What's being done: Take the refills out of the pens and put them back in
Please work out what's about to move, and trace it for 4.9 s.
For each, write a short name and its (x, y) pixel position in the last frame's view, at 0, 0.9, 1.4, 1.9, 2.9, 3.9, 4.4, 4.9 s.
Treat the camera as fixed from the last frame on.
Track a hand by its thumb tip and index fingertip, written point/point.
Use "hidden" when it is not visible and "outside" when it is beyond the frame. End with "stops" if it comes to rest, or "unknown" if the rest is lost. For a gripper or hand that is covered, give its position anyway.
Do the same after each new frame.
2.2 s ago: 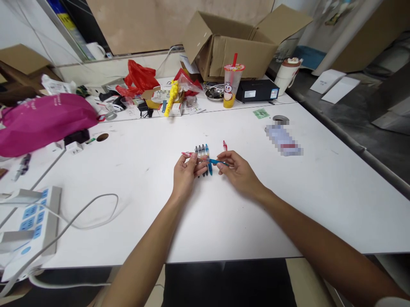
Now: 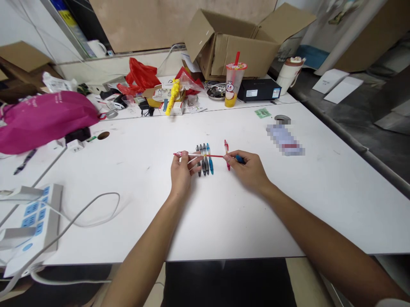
red pen with blue grip: (193, 155) (200, 157) (200, 157) (206, 160) (207, 159) (200, 163) (220, 152) (222, 154)
left hand: (187, 150)/(188, 154) (196, 151)/(197, 157) (192, 150)/(193, 156) (198, 151)/(197, 157) (201, 153)/(198, 157) (195, 152)/(187, 146) (195, 155)/(193, 149) (196, 155)/(197, 154)
right hand: (225, 158)/(225, 162) (222, 161)/(220, 164) (223, 164)/(218, 161) (223, 166)/(215, 160) (220, 164)/(220, 168) (216, 179)/(209, 166) (220, 168)/(214, 163) (222, 170)/(218, 168)

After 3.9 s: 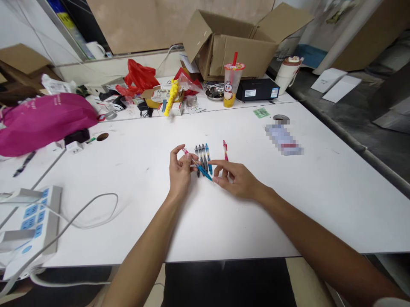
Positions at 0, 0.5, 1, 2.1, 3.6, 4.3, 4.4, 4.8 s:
red pen with blue grip: (197, 165) (217, 153) stops
blue pen: (209, 159) (209, 159) (209, 159) (216, 149) (206, 161) (205, 162) (204, 160) (188, 157)
left hand: (193, 152)/(186, 147) (194, 156)/(192, 150) (195, 156)/(196, 155) (195, 155)/(196, 156) (201, 153)/(200, 158) (192, 150)/(200, 160) (188, 149)/(197, 158) (178, 148)/(184, 156)
right hand: (215, 180)/(208, 166) (219, 168)/(213, 163) (221, 170)/(217, 168) (230, 151)/(225, 150) (218, 165)/(217, 159) (218, 165)/(218, 163) (221, 162)/(220, 160) (237, 147)/(239, 148)

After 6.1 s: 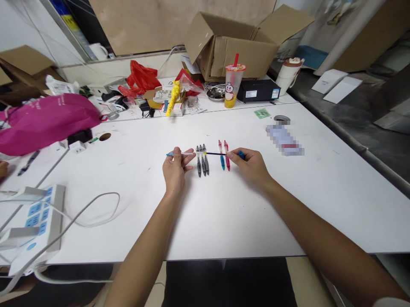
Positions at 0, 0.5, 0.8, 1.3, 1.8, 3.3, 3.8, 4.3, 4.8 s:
blue pen: (183, 154) (198, 158) (194, 157) (199, 158) (208, 161) (205, 159) (205, 159) (204, 164) (204, 166)
left hand: (177, 146)/(184, 153) (195, 150)/(196, 156) (189, 148)/(192, 155) (192, 149)/(193, 155) (201, 152)/(202, 158) (199, 151)/(199, 156) (201, 154)/(199, 156) (197, 153)/(191, 148) (199, 154)/(190, 144)
right hand: (228, 153)/(230, 161) (223, 158)/(222, 167) (231, 152)/(224, 161) (222, 163)/(219, 162) (219, 168)/(213, 159) (219, 165)/(220, 167) (220, 162)/(220, 173) (226, 158)/(221, 165) (212, 187)/(204, 178)

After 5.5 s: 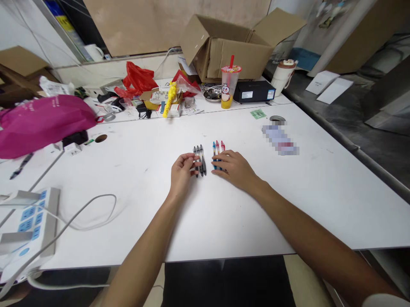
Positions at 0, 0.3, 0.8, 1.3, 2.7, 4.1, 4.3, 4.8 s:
black pen: (204, 160) (204, 160) (204, 160) (205, 160) (200, 161) (203, 160) (201, 159) (187, 157)
left hand: (193, 158)/(194, 157) (194, 158)/(194, 157) (193, 158)/(195, 157) (194, 159)/(194, 157) (198, 153)/(199, 156) (190, 151)/(198, 159) (185, 151)/(192, 158) (179, 149)/(184, 155)
right hand: (213, 171)/(211, 167) (215, 170)/(213, 167) (220, 171)/(213, 164) (208, 174)/(202, 167) (214, 165)/(214, 178) (218, 164)/(216, 164) (219, 161)/(219, 157) (228, 153)/(225, 152)

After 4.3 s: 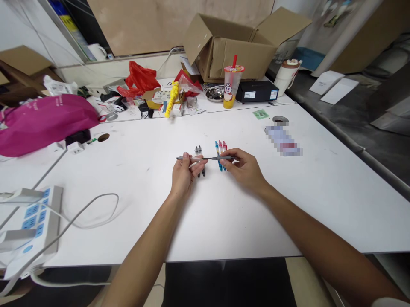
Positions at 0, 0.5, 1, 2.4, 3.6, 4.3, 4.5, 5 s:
black pen: (203, 159) (189, 157) (194, 158) (199, 159) (205, 162) stops
left hand: (187, 150)/(194, 158) (181, 149)/(186, 155) (187, 149)/(190, 156) (188, 150)/(191, 156) (199, 155)/(197, 159) stops
right hand: (221, 161)/(221, 157) (231, 153)/(228, 153) (224, 159)/(224, 164) (220, 165)/(216, 162) (217, 167)/(217, 164) (220, 164)/(219, 170) (218, 165)/(220, 175) (215, 168)/(216, 178)

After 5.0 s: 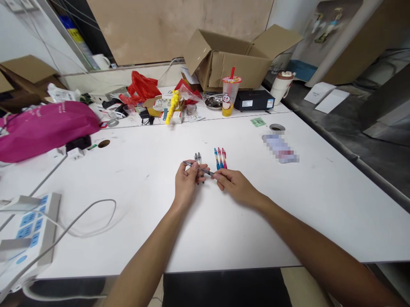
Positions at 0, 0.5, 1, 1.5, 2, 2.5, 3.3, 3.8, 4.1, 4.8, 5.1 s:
black pen: (202, 170) (200, 172) (200, 179) (210, 167) (212, 164) stops
black pen: (200, 159) (200, 159) (200, 159) (200, 159) (200, 159) (199, 169) (195, 168) (200, 170) stops
left hand: (199, 162)/(196, 165) (197, 162)/(187, 156) (198, 162)/(194, 155) (195, 162)/(195, 159) (194, 163)/(197, 163) (194, 163)/(196, 162) (189, 158)/(193, 157) (197, 160)/(197, 165) (198, 161)/(197, 168) (197, 161)/(197, 168) (187, 158)/(194, 166)
right hand: (215, 176)/(216, 186) (218, 171)/(211, 179) (208, 202)/(198, 191) (212, 183)/(206, 174) (215, 180)/(209, 174) (205, 185)/(199, 179) (217, 173)/(213, 171) (212, 177)/(215, 187) (214, 172)/(212, 172) (213, 175)/(212, 172) (216, 173)/(215, 170)

